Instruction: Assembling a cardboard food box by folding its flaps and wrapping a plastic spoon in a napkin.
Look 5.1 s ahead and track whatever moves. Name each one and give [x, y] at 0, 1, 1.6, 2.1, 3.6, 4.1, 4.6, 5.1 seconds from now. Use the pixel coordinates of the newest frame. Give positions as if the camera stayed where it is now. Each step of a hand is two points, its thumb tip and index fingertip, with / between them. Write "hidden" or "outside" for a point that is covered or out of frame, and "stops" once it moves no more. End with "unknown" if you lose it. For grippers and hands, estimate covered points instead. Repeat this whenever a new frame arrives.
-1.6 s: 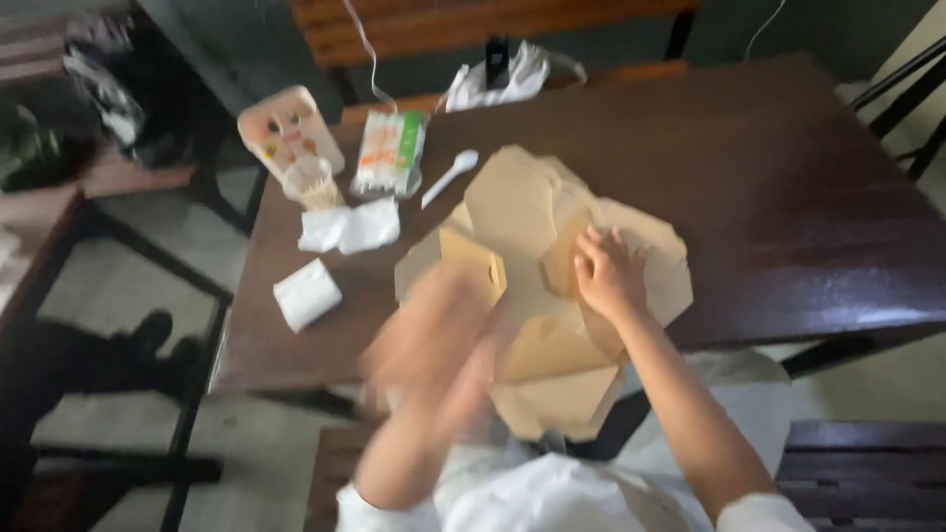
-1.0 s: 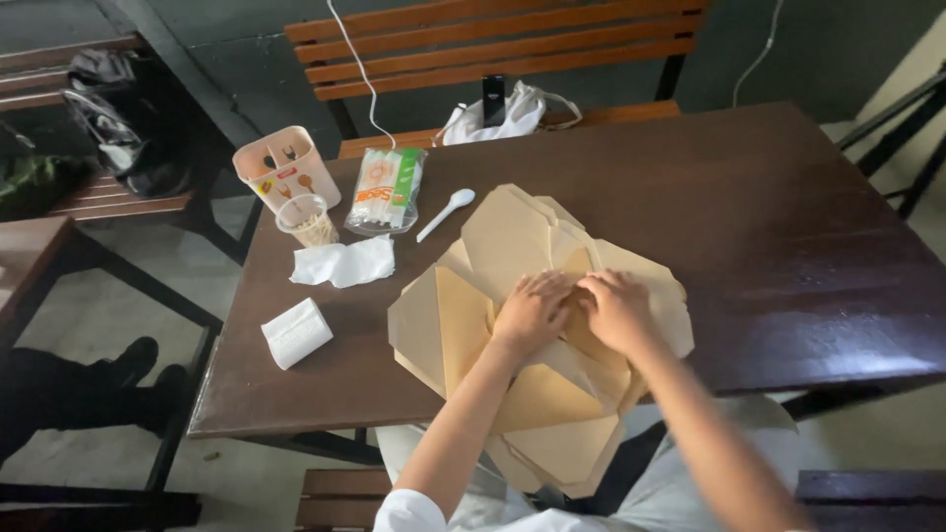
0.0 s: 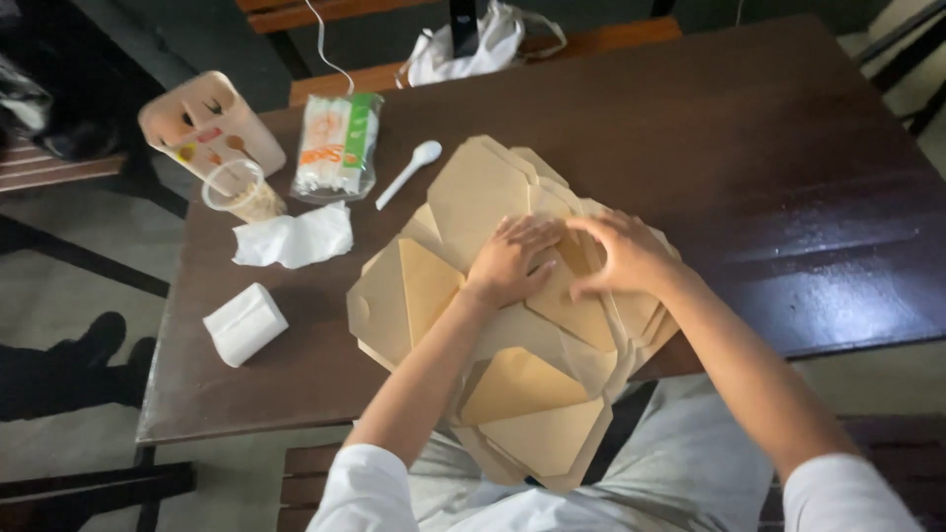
brown cardboard food box blank: [503, 296] [509, 289] [502, 287] [503, 279] [491, 272] [488, 273] stops
left hand: [553, 265]/[558, 238] [575, 293]/[556, 239] [563, 354]/[586, 311] [564, 326]/[556, 280] [583, 306]/[573, 227] [585, 302]/[573, 227] [583, 299]/[570, 220] [583, 300]/[566, 218]
right hand: [570, 291]/[566, 221] [597, 199]/[598, 180] [612, 235]/[623, 214] [622, 203]/[619, 205] [587, 282]/[600, 244] [580, 251]/[597, 238] [585, 272]/[596, 238] [582, 260]/[595, 234]

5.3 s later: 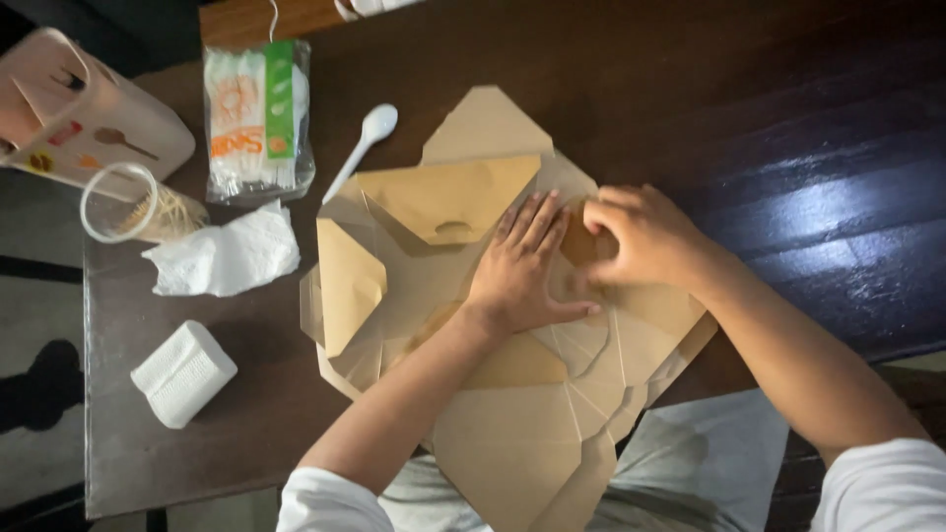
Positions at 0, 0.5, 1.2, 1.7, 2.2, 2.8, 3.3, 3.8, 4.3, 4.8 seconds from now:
right hand: [589, 270]/[598, 235] [582, 247]/[602, 223] [585, 233]/[604, 224] [595, 264]/[610, 237] [581, 264]/[608, 234] [583, 266]/[600, 238] [591, 234]/[608, 218] [585, 258]/[599, 234] [577, 276]/[598, 241] [582, 257]/[602, 228]

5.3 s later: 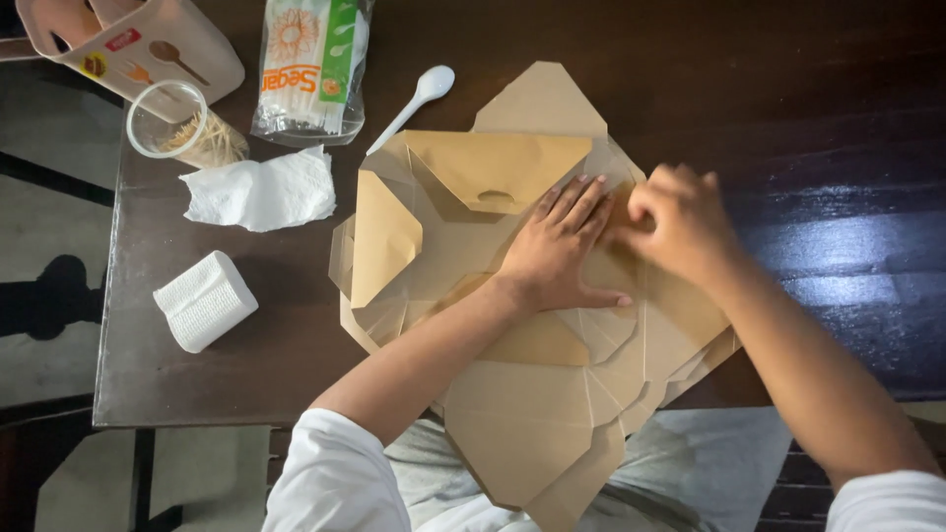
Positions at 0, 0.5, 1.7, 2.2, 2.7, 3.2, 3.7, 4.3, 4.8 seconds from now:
right hand: [618, 245]/[643, 222] [614, 271]/[634, 242] [623, 264]/[643, 234] [617, 251]/[641, 224] [613, 272]/[637, 241] [622, 249]/[645, 228] [614, 271]/[641, 242] [614, 272]/[642, 241] [617, 244]/[647, 223]

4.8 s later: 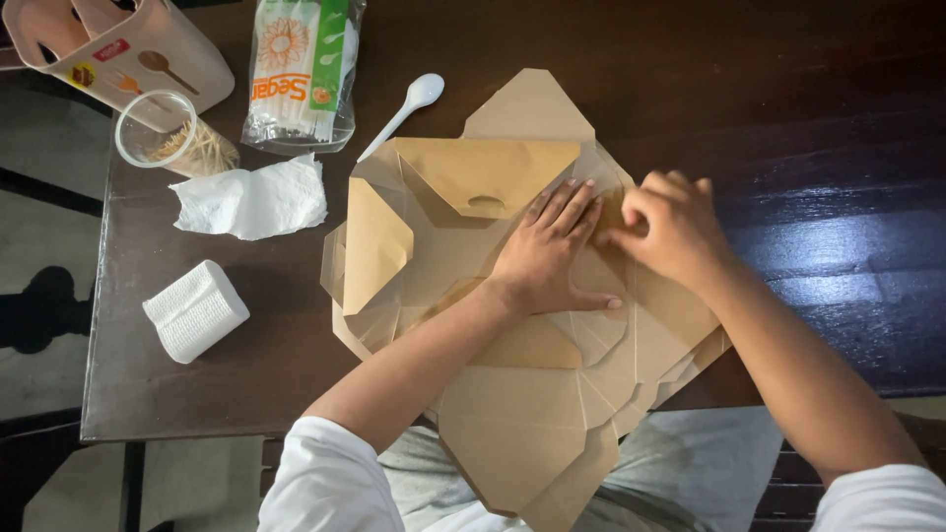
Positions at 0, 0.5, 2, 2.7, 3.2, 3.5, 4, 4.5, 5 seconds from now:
right hand: [608, 247]/[637, 226] [608, 272]/[632, 245] [617, 236]/[640, 223] [617, 235]/[635, 220] [625, 263]/[636, 231] [611, 272]/[631, 238] [616, 228]/[637, 215] [613, 273]/[627, 238] [617, 238]/[639, 220]

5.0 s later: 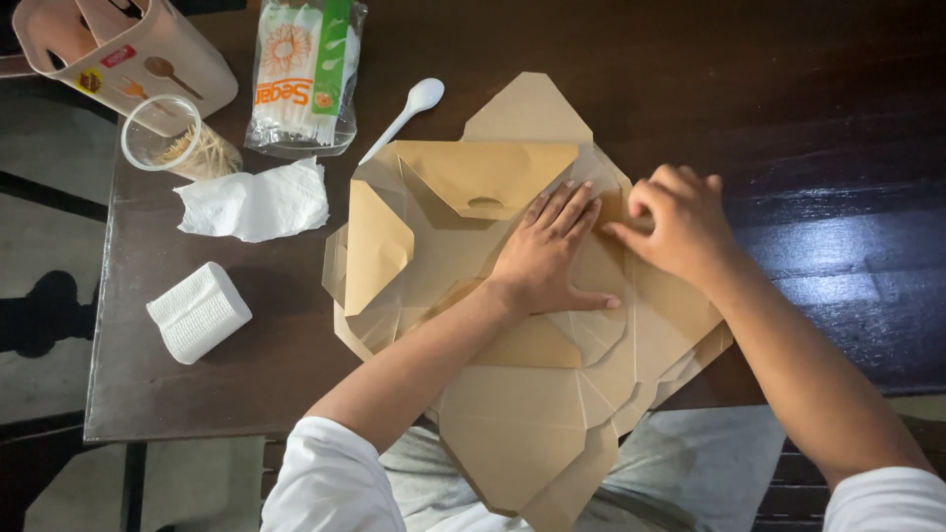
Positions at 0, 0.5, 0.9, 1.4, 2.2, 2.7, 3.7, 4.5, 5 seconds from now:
right hand: [616, 237]/[638, 219] [605, 268]/[615, 242] [608, 260]/[620, 236] [615, 238]/[635, 222] [621, 269]/[638, 240] [610, 254]/[639, 232] [623, 245]/[642, 221] [621, 238]/[637, 226] [596, 274]/[614, 242]

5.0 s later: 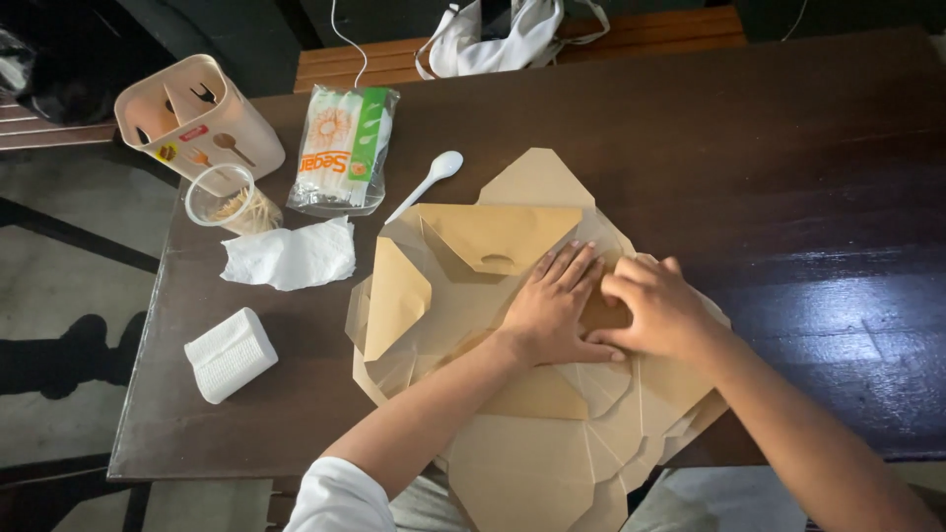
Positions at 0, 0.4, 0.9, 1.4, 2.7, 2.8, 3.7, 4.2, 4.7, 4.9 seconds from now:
right hand: [600, 332]/[616, 302] [611, 307]/[629, 288] [611, 324]/[623, 303] [619, 296]/[633, 280] [617, 284]/[634, 273] [619, 307]/[629, 288] [616, 287]/[635, 277] [616, 312]/[631, 296] [622, 300]/[634, 286] [609, 305]/[627, 289]

